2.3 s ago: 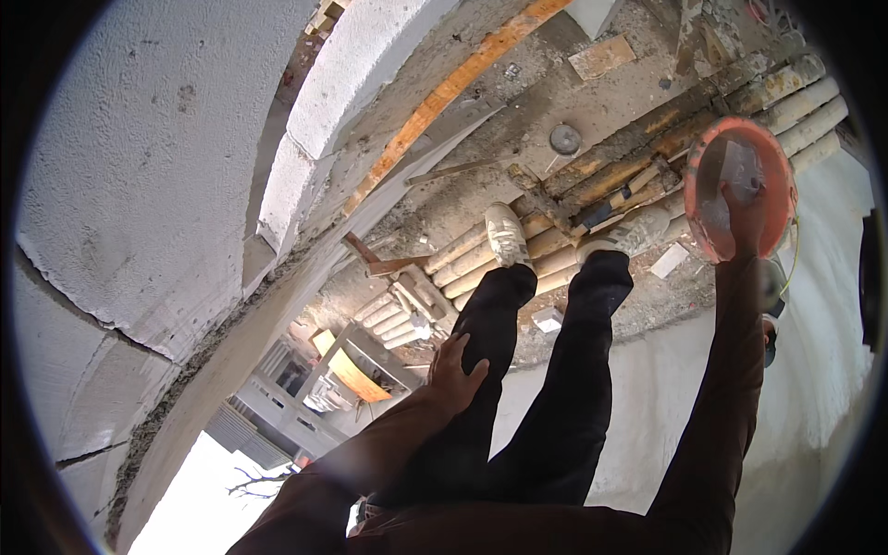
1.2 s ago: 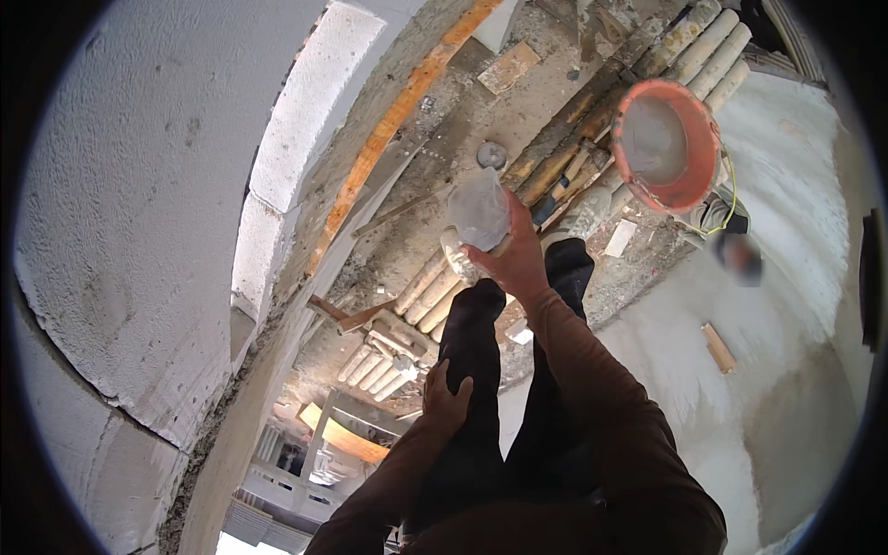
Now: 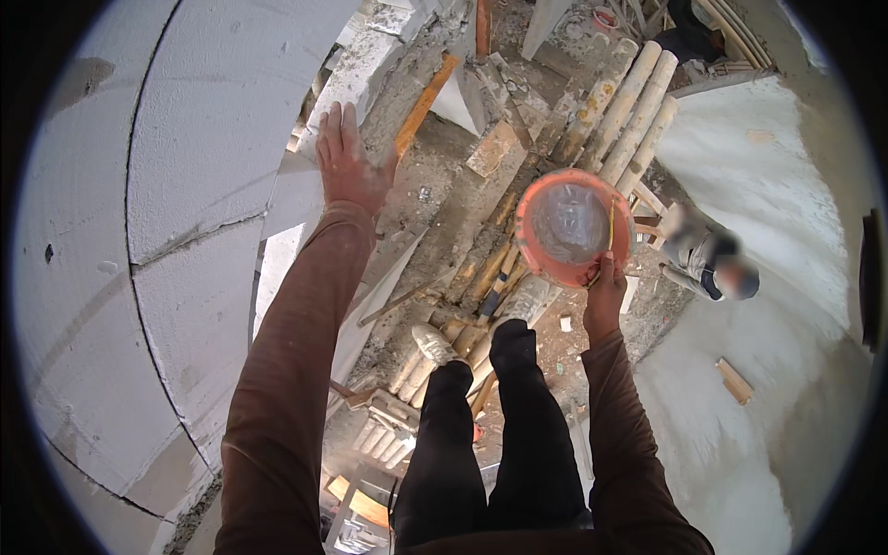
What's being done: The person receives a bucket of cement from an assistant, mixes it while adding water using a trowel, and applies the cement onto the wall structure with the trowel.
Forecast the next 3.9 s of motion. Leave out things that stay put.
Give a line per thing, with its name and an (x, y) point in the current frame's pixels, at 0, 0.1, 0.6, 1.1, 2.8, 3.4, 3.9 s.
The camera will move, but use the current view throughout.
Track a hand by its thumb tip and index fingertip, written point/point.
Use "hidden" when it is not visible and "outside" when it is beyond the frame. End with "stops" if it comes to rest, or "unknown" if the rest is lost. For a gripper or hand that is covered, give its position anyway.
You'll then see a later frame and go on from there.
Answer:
orange-rimmed plastic bucket: (573, 229) (576, 227) (594, 211) (652, 110) hidden hidden hidden
hammer with black-wrapped wooden handle: (501, 279) (501, 279) (501, 279) (501, 279) (521, 308) (401, 393) (417, 480)
left hand: (389, 144)/(351, 103) (376, 104)/(320, 71) (368, 117)/(313, 83) (370, 120)/(316, 85) (427, 265)/(400, 242) (393, 379)/(403, 382) (407, 462)/(413, 470)
right hand: (610, 255)/(595, 261) (611, 256)/(597, 264) (647, 220)/(636, 232) (708, 119)/(700, 124) (504, 292)/(508, 297) (401, 401)/(403, 383) (413, 391)/(421, 375)

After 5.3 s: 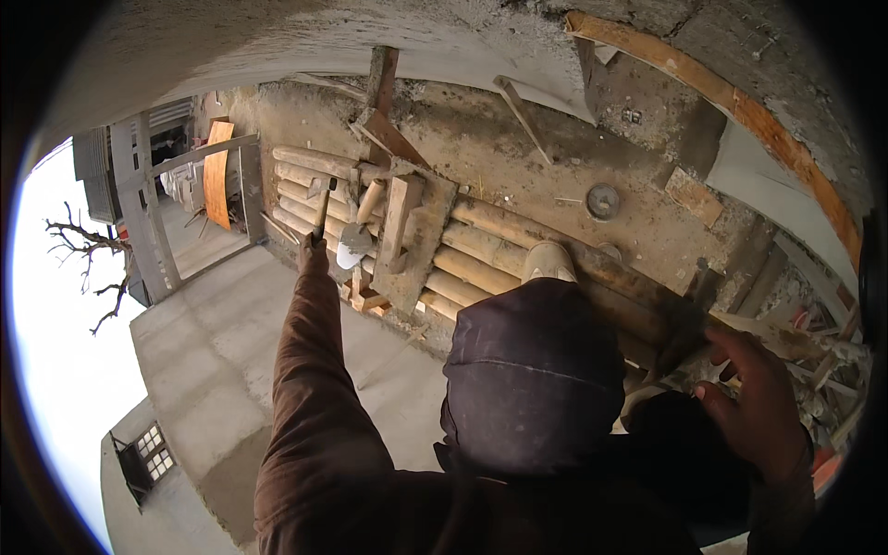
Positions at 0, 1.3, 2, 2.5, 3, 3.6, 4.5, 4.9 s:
steel trowel with wooden handle: (359, 230) hidden hidden (733, 283) (740, 275) (817, 460) outside outside
left hand: (313, 239)/(303, 230) (440, 128)/(416, 97) unknown

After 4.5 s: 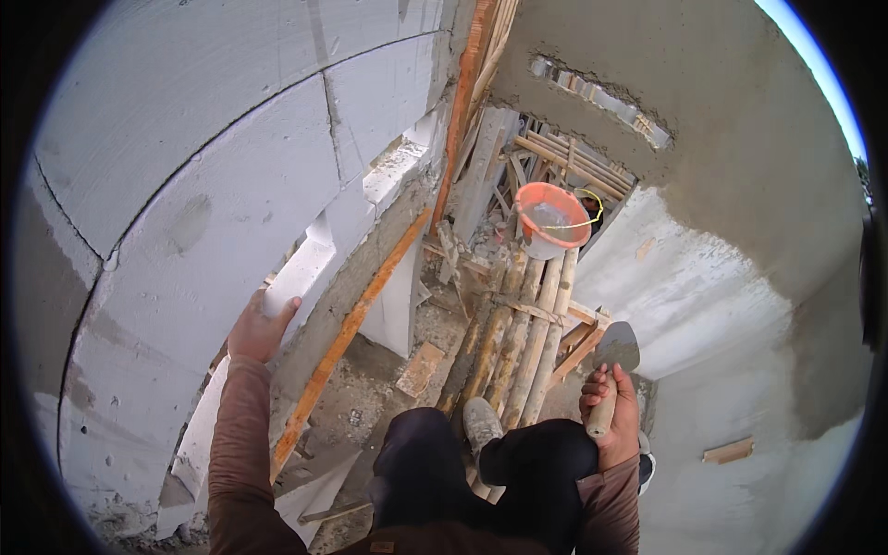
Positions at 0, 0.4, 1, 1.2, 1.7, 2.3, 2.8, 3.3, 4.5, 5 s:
steel trowel with wooden handle: (612, 369) (644, 350) (562, 413) (543, 415) (504, 382) (529, 285) (537, 287) stops
left hand: (298, 301)/(262, 288) (300, 298)/(266, 283) (298, 299)/(264, 286) (285, 295)/(252, 285) (267, 291)/(246, 285) (225, 297)/(212, 295) unknown
right hand: (622, 365)/(608, 367) (653, 355)/(631, 352) (559, 445)/(561, 448) (537, 438)/(542, 438) (506, 404)/(511, 400) (542, 300)/(544, 294) (578, 350)/(588, 345) (529, 501)/(530, 510) (518, 504)/(519, 508) (519, 502)/(521, 507)

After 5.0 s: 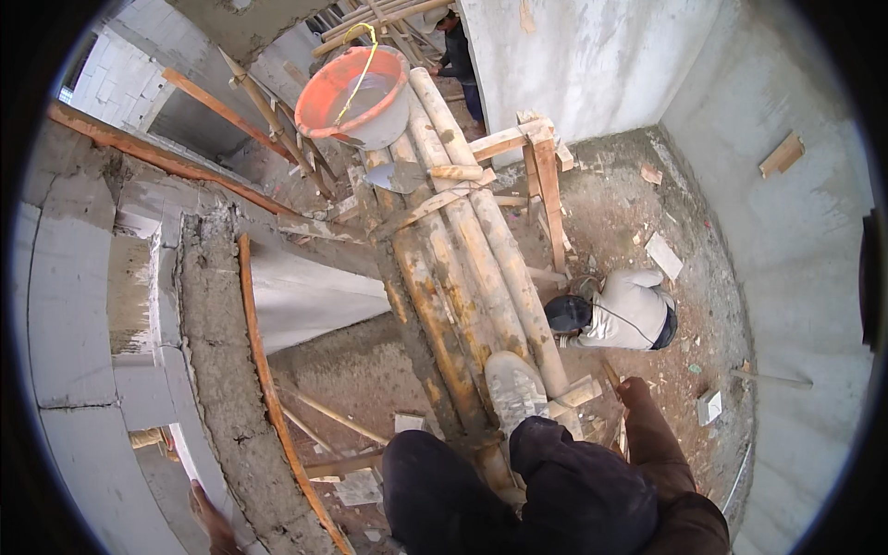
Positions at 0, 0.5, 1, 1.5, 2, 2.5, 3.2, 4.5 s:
gray cement bucket with smooth wet mix: (576, 324) (576, 324) (576, 324) (576, 324) (576, 324) (576, 324) (576, 324) (417, 286)
left hand: (191, 483)/(205, 479) (191, 485)/(204, 480) (193, 480)/(207, 481) (184, 481)/(185, 472) unknown
right hand: (615, 389)/(622, 391) (617, 388)/(622, 390) (616, 386)/(622, 385) (613, 388)/(620, 391) (606, 396)/(614, 398) (609, 392)/(618, 393) (619, 366)/(627, 369) (724, 162)/(617, 232)

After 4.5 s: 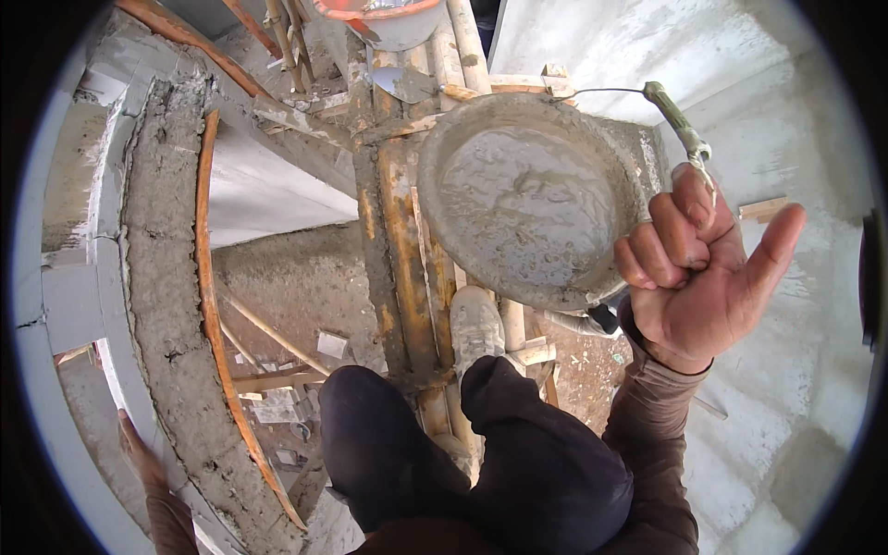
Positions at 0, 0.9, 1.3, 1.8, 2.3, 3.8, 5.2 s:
gray cement bucket with smooth wet mix: (530, 203) (429, 196) (434, 202) (425, 201) stops
gray cement bucket with lumpy mix: (574, 271) (574, 271) (574, 271) (574, 271) (574, 271) (634, 398) (495, 539)
right hand: (800, 215)/(705, 223) (533, 186)/(540, 208) (564, 188)/(538, 201) (616, 296)/(608, 310) (582, 337)/(581, 349) (673, 439)/(660, 458) outside

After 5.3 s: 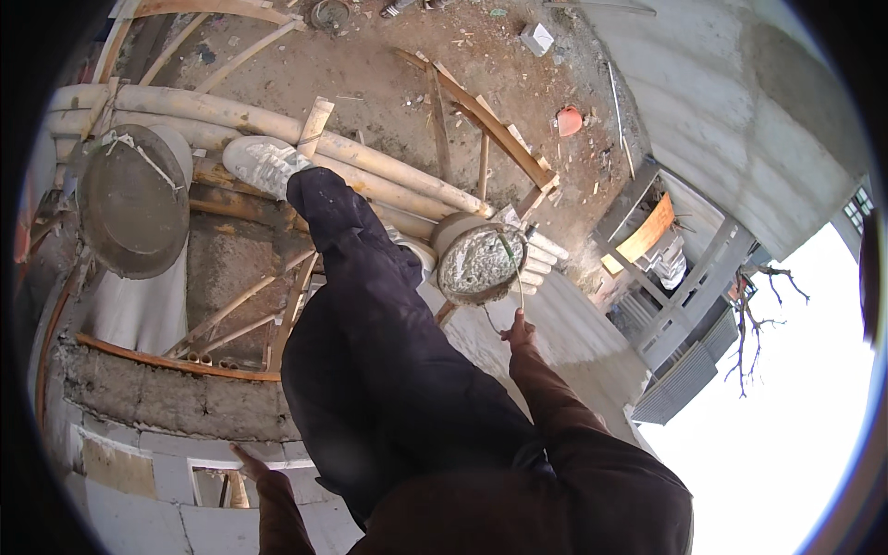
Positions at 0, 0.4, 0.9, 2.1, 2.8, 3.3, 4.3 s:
steel trowel with wooden handle: (87, 132) (87, 132) hidden (99, 94) (66, 222) (158, 165) (139, 154)
gray cement bucket with lumpy mix: (479, 258) (477, 260) (506, 247) hidden hidden hidden hidden
left hand: (232, 442)/(240, 458) (233, 445)/(244, 461) (249, 434)/(254, 452) (243, 436)/(248, 459) (235, 443)/(243, 460) stops
right hand: (520, 306)/(510, 333) (527, 302)/(510, 321) (525, 232)/(539, 235) (113, 64)/(111, 57) (61, 190)/(50, 177) (147, 165)/(167, 130) (145, 153)/(152, 125)

